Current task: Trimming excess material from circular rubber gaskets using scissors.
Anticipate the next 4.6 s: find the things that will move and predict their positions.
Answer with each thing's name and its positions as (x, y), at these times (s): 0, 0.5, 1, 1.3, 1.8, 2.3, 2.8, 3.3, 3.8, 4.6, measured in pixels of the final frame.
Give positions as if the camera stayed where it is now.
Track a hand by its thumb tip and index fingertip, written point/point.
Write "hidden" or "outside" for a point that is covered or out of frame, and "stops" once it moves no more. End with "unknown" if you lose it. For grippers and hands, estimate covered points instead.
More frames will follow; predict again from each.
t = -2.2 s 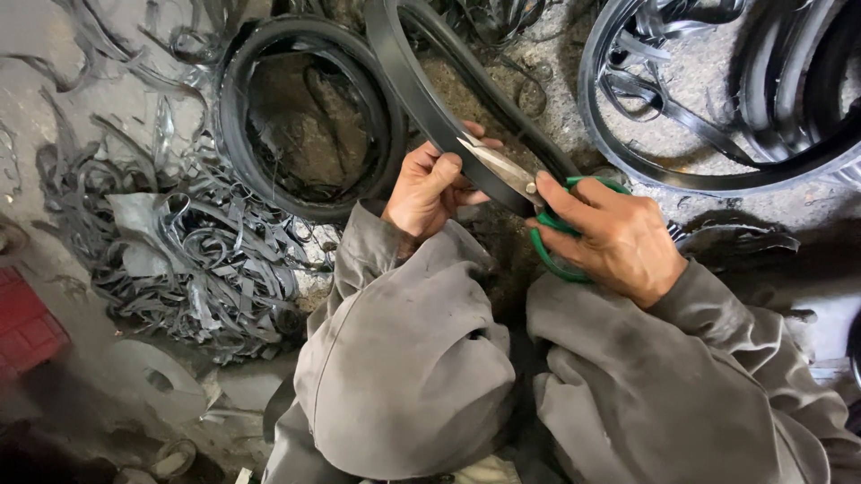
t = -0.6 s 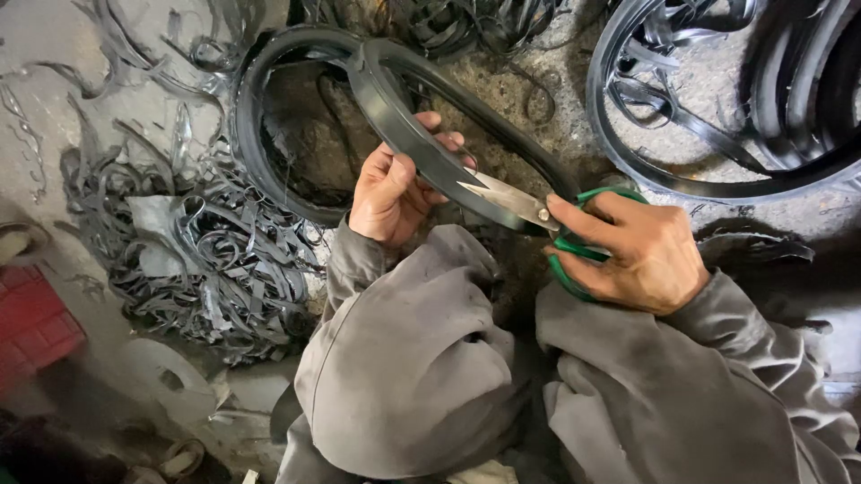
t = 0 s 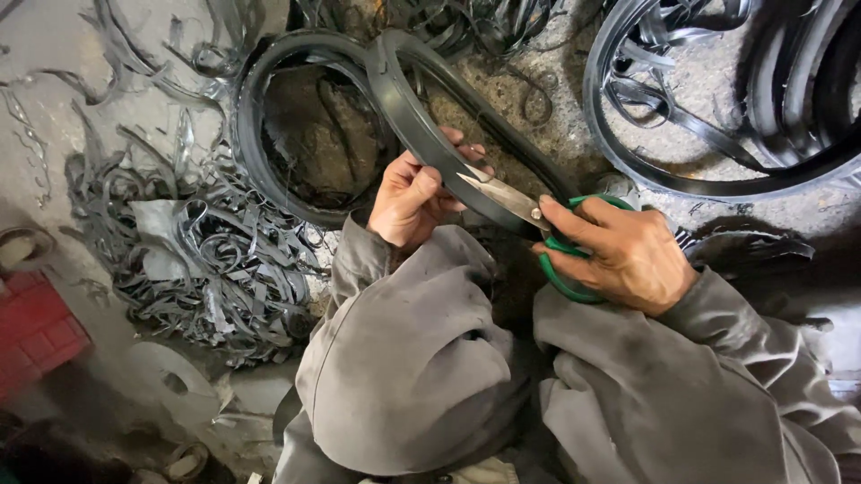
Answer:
green-handled scissors: (538, 215) (535, 207) (525, 193) (531, 198) (542, 216) (550, 219) (547, 209) (545, 194) (537, 195) (566, 225)
black rubber ring gasket: (471, 133) (476, 129) (480, 132) (484, 140) (476, 149) (486, 143) (495, 132) (500, 127) (493, 142) (477, 139)
left hand: (430, 171)/(455, 134) (455, 177)/(477, 143) (485, 198)/(500, 178) (468, 193)/(485, 171) (408, 158)/(436, 122) (428, 164)/(448, 127) (457, 170)/(475, 136) (482, 176)/(493, 149) (454, 164)/(474, 134) (419, 156)/(445, 125)
right hand: (547, 256)/(543, 198) (540, 250)/(540, 191) (533, 238)/(530, 182) (538, 239)/(537, 183) (554, 259)/(549, 198) (558, 260)/(556, 199) (555, 254)/(552, 194) (551, 238)/(552, 183) (543, 237)/(542, 181) (586, 266)/(572, 208)

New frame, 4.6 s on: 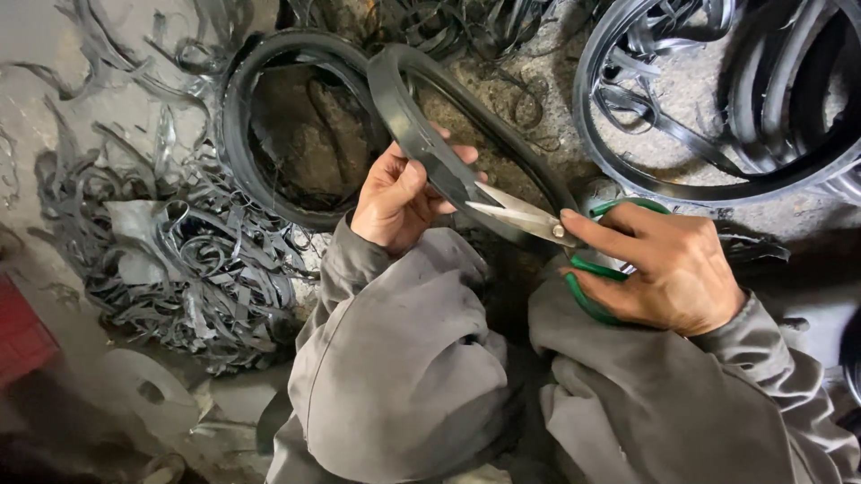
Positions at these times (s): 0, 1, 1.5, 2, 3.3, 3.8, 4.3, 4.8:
green-handled scissors: (560, 231) (552, 218) (551, 212) (544, 194) (556, 222) (550, 215) (545, 193) (594, 221)
black rubber ring gasket: (471, 145) (488, 140) (485, 137) (489, 133) (465, 124) (471, 128) (483, 124) (474, 142)
left hand: (414, 162)/(439, 131) (445, 170)/(466, 139) (465, 174)/(482, 149) (494, 192)/(506, 166) (429, 156)/(456, 118) (455, 172)/(479, 134) (498, 203)/(513, 176) (425, 162)/(450, 125)
right hand: (578, 272)/(565, 214) (561, 259)/(557, 202) (559, 257)/(554, 209) (552, 240)/(546, 210) (562, 261)/(562, 202) (552, 255)/(554, 195) (544, 239)/(549, 184) (589, 261)/(596, 197)

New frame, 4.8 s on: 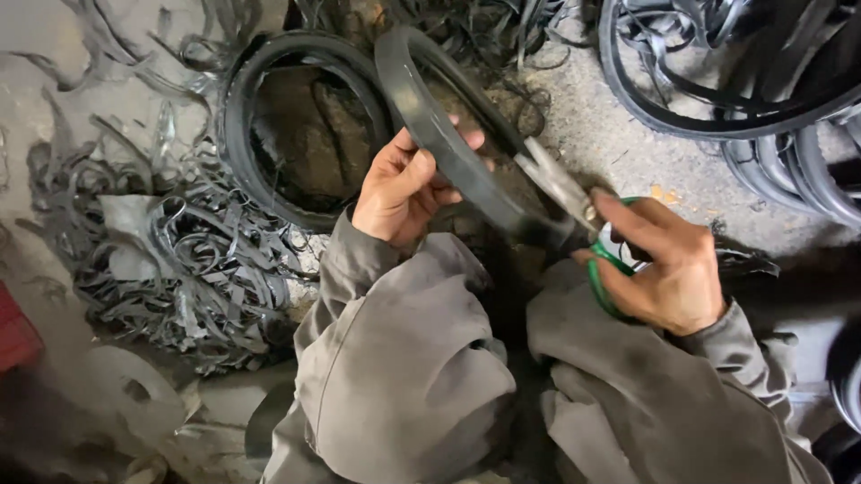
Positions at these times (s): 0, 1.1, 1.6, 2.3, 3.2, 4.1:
green-handled scissors: (589, 215) (550, 192) (551, 206) (564, 216) (549, 208) (550, 217)
black rubber ring gasket: (474, 137) (476, 125) (477, 128) (479, 142) (485, 147) (452, 136)
left hand: (426, 155)/(450, 121) (470, 176)/(483, 151) (484, 185)/(497, 156) (446, 159)/(470, 118) (475, 186)/(495, 150) (442, 185)/(468, 145)
right hand: (584, 254)/(592, 192) (548, 236)/(557, 178) (546, 245)/(555, 187) (563, 255)/(571, 192) (549, 252)/(552, 187) (553, 258)/(558, 186)

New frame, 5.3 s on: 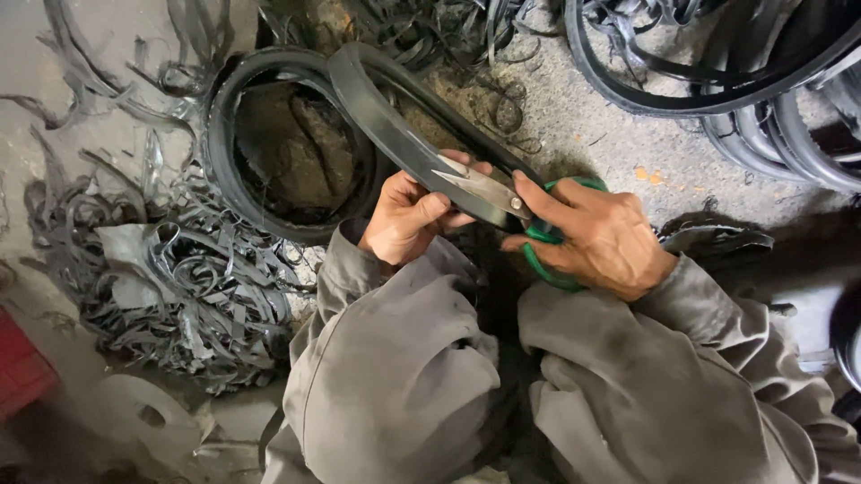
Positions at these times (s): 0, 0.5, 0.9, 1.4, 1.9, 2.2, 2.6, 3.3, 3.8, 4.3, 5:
green-handled scissors: (518, 204) (554, 196) (536, 206) (534, 204) (543, 202) (560, 212) (550, 211) (546, 210) (569, 200) (559, 204) (541, 193)
black rubber ring gasket: (437, 137) (437, 133) (447, 135) (453, 131) (454, 139) (453, 140) (466, 143) (462, 146) (471, 150) (473, 148) (434, 146)
left hand: (441, 200)/(462, 159) (434, 181)/(450, 140) (467, 202)/(484, 165) (481, 215)/(496, 192) (441, 186)/(458, 145) (434, 180)/(451, 140) (453, 188)/(467, 151) (458, 196)/(474, 161) (469, 207)/(483, 171) (424, 161)/(454, 129) (335, 122)/(383, 91)
right hand: (515, 254)/(517, 174) (542, 247)/(554, 163) (532, 248)/(533, 176) (526, 249)/(536, 171) (541, 252)/(544, 174) (552, 261)/(562, 179) (541, 266)/(551, 182) (542, 262)/(548, 181) (557, 250)/(571, 176) (548, 256)/(567, 183) (552, 238)/(548, 182)

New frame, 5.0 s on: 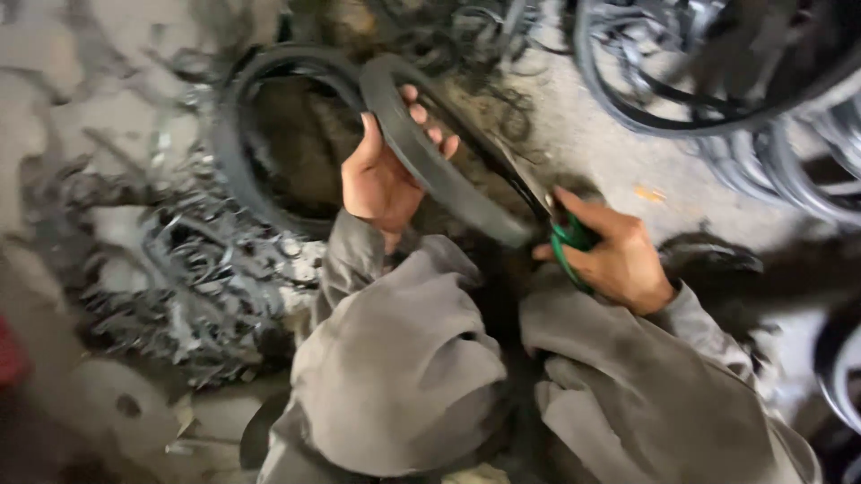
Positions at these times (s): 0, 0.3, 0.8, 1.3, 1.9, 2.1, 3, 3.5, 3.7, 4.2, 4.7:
green-handled scissors: (550, 204) (543, 202) (505, 233) (520, 227) (604, 197) (601, 202) (685, 194) (721, 207) (750, 210) (596, 199) (571, 201)
black rubber ring gasket: (455, 151) (417, 167) (441, 166) (454, 160) (433, 217) (437, 221) (494, 178) (560, 221) (554, 270) (494, 228) (506, 129)
left hand: (364, 119)/(411, 94) (309, 134)/(372, 113) (345, 137)/(393, 124) (397, 145)/(422, 134) (330, 154)/(364, 149) (365, 162)/(368, 156) (484, 164)/(505, 121) (519, 202)/(541, 183) (538, 216)/(557, 210) (514, 187)/(512, 187) (444, 166)/(474, 145)
right hand: (558, 248)/(557, 194) (555, 245)/(546, 196) (509, 277)/(506, 210) (517, 269)/(520, 203) (590, 223)/(604, 185) (595, 211)/(596, 182) (649, 221)/(687, 183) (677, 240)/(731, 191) (690, 243)/(757, 188) (581, 253)/(590, 177) (551, 236)/(565, 172)

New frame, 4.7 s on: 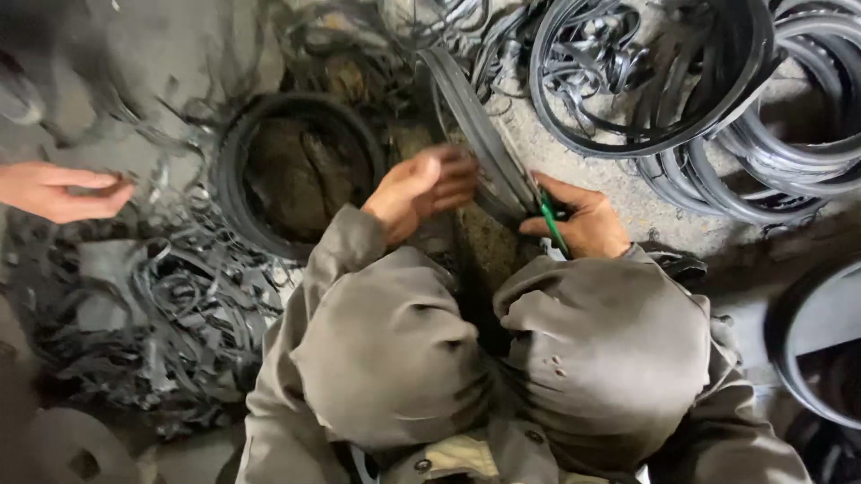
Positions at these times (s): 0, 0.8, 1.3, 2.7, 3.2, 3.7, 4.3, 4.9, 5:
green-handled scissors: (541, 196) (577, 195) (569, 191) outside hidden hidden (567, 244) (586, 262) (593, 274)
black rubber ring gasket: (482, 137) (490, 150) (491, 155) outside hidden hidden hidden hidden hidden
left hand: (429, 160)/(455, 150) (466, 149)/(484, 126) (476, 166)/(493, 148) unknown
right hand: (527, 227)/(534, 173) (576, 227)/(592, 166) (567, 233)/(580, 167) outside outside (533, 224)/(533, 214) (555, 248)/(571, 226) (573, 265)/(592, 256) (580, 269)/(600, 259)

